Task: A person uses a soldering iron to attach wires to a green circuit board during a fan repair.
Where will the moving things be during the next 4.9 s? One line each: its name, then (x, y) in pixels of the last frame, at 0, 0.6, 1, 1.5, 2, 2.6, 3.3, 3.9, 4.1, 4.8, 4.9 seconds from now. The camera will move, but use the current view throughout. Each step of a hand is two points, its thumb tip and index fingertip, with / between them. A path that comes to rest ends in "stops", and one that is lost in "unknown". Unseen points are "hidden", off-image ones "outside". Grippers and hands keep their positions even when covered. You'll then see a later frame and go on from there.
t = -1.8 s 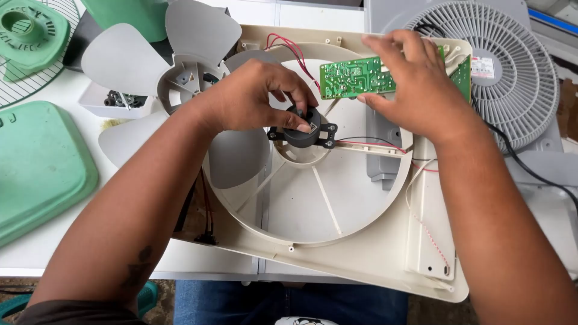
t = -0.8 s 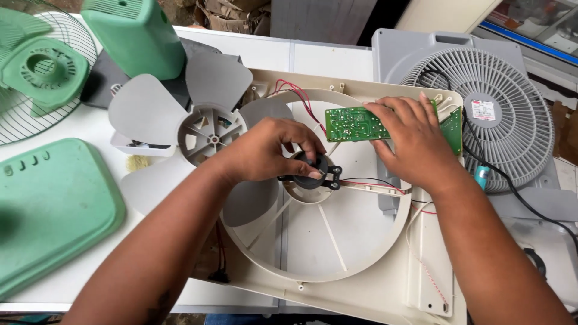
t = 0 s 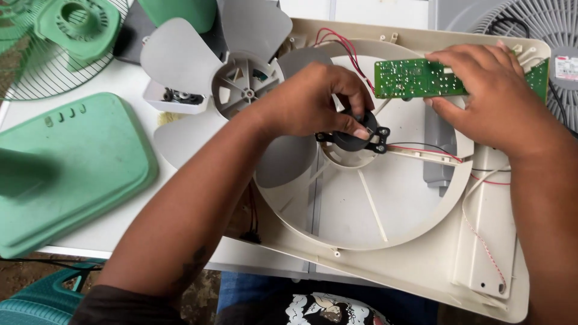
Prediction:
long green circuit board: (438, 78) (429, 76) (434, 75) (448, 66) (448, 66) (448, 66) (448, 66) (448, 66) (448, 66) (448, 61) (444, 61)
left hand: (365, 140)/(357, 118) (362, 136)/(355, 117) (373, 135)/(374, 121) (355, 38)/(354, 32) (203, 191)/(205, 173) (238, 217)/(242, 223) (362, 91)/(359, 83) (392, 100)/(387, 99) (391, 103)/(385, 105) (381, 76)/(384, 75) (368, 81)/(379, 63)
right hand: (435, 103)/(431, 58) (436, 106)/(438, 57) (440, 111)/(455, 48) outside (470, 273)/(502, 238) (522, 245)/(521, 226) (531, 68)/(550, 78) (536, 75)/(541, 85) (539, 68)/(547, 88) (556, 172)/(563, 175) (548, 181)/(543, 175)

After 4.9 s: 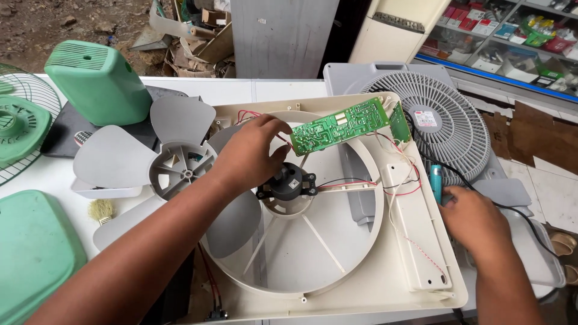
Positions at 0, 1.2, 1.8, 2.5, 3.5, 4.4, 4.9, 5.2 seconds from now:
turquoise soldering iron: (437, 191) (499, 6) (364, 85) (354, 98) (364, 93) (360, 98) (354, 99) (353, 104)
left hand: (283, 149)/(289, 134) (303, 146)/(301, 111) (297, 143)/(294, 102) (296, 143)/(294, 105) (301, 146)/(297, 110) (303, 148)/(298, 112) (292, 138)/(297, 104) (293, 137)/(299, 101)
right hand: (442, 204)/(440, 199) (541, 27)/(527, 1) (370, 61)/(353, 69) (345, 96)/(355, 90) (365, 77)/(357, 91) (354, 86)/(352, 93) (355, 90)/(350, 83) (355, 96)/(353, 95)

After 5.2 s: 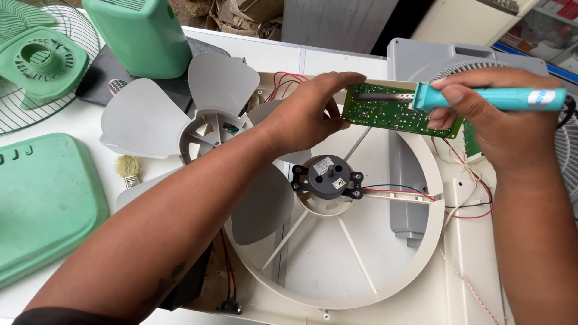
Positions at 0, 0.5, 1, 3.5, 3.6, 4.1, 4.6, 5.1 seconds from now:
long green circuit board: (400, 110) (402, 108) (403, 115) (404, 120) (403, 120) (406, 113) (405, 113) (416, 115)
turquoise soldering iron: (456, 98) (466, 96) (484, 84) (406, 101) (405, 101) (416, 121) (403, 119) (412, 123)
left hand: (343, 122)/(362, 79) (344, 124)/(360, 78) (344, 134)/(356, 100) (363, 114)/(370, 101) (363, 116)/(369, 104) (365, 123)/(377, 115) (357, 125)/(367, 111) (361, 126)/(376, 116)
right hand: (445, 85)/(438, 83) (451, 81)/(454, 82) (494, 62)/(465, 67) unknown

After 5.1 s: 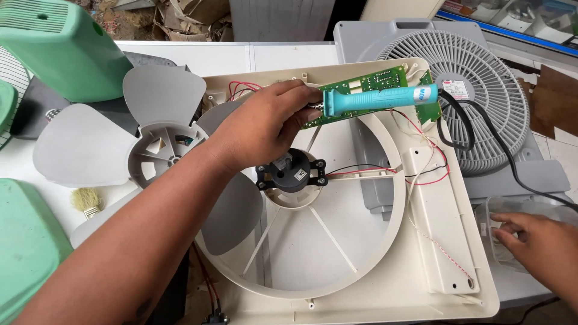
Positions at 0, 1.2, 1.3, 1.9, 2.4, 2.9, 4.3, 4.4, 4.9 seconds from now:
turquoise soldering iron: (354, 102) (354, 96) (353, 94) (344, 79) (342, 67) (376, 75) (403, 53) stops
small reddish coil of solder wire: hidden (500, 222) (421, 190) (309, 121) (318, 116) (321, 96) (282, 90) (286, 91) (292, 93)
left hand: (308, 113)/(321, 101) (315, 108)/(322, 97) (312, 108)/(320, 94) (310, 104)/(311, 86) (305, 92)/(302, 77) (325, 114)/(329, 94) (273, 96)/(276, 95) (277, 96)/(279, 97) (286, 101)/(285, 101)
right hand: (498, 238)/(496, 223) (498, 236)/(499, 213) (444, 201)/(441, 175) (323, 122)/(323, 108) (328, 110)/(330, 101) (333, 92)/(332, 89) (365, 67)/(365, 40) (362, 69)/(362, 43) (361, 70)/(362, 46)

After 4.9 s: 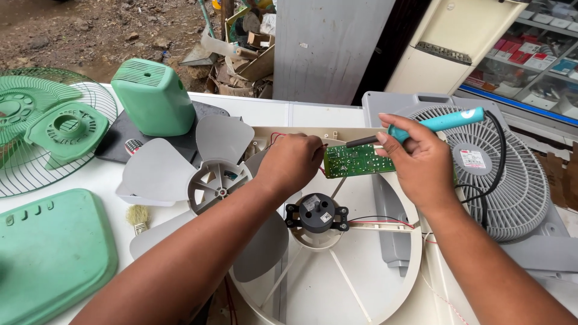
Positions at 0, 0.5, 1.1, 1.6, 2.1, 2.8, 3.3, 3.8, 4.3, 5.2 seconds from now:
turquoise soldering iron: (417, 128) (416, 129) (412, 129) (404, 131) (396, 135) (394, 135) (423, 125) (412, 130) (408, 132) (396, 137)
small reddish coil of solder wire: (322, 147) (324, 147) (324, 150) (324, 150) (323, 152) (320, 153) (324, 154) (325, 157) stops
left hand: (316, 153)/(316, 153) (316, 155)/(317, 155) (318, 156)/(318, 157) (318, 159)/(318, 156) (316, 159)/(317, 157) (314, 160)/(314, 159) (317, 160)/(317, 159) (318, 162)/(321, 159) (318, 165)/(319, 166) (320, 168)/(321, 166)
right hand: (383, 136)/(385, 117) (379, 141)/(380, 123) (378, 143)/(378, 127) (369, 144)/(367, 130) (363, 147)/(358, 138) (364, 149)/(356, 140) (386, 143)/(385, 126) (380, 149)/(377, 136) (374, 151)/(371, 138) (366, 155)/(360, 143)

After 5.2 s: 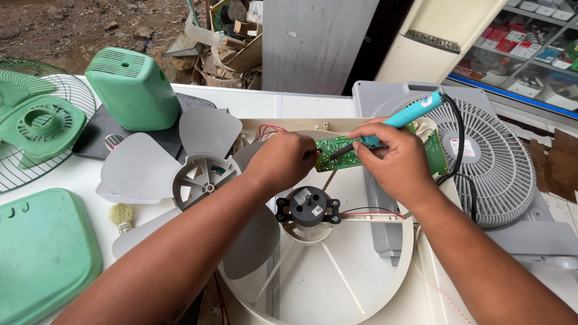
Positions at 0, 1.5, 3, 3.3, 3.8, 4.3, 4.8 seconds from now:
turquoise soldering iron: (388, 126) (390, 126) (422, 111) (424, 111) (419, 114) (416, 116) (412, 117)
small reddish coil of solder wire: (317, 151) (318, 150) (325, 143) stops
left hand: (312, 160)/(313, 158) (310, 159)/(313, 153) (318, 148)/(321, 142) (319, 148)/(321, 142) (322, 151)/(323, 146) stops
right hand: (359, 145)/(353, 133) (362, 146)/(355, 134) (390, 126)/(380, 113) (397, 114)/(383, 107) (388, 115)/(383, 112) (385, 119)/(380, 114) (381, 120)/(374, 115)

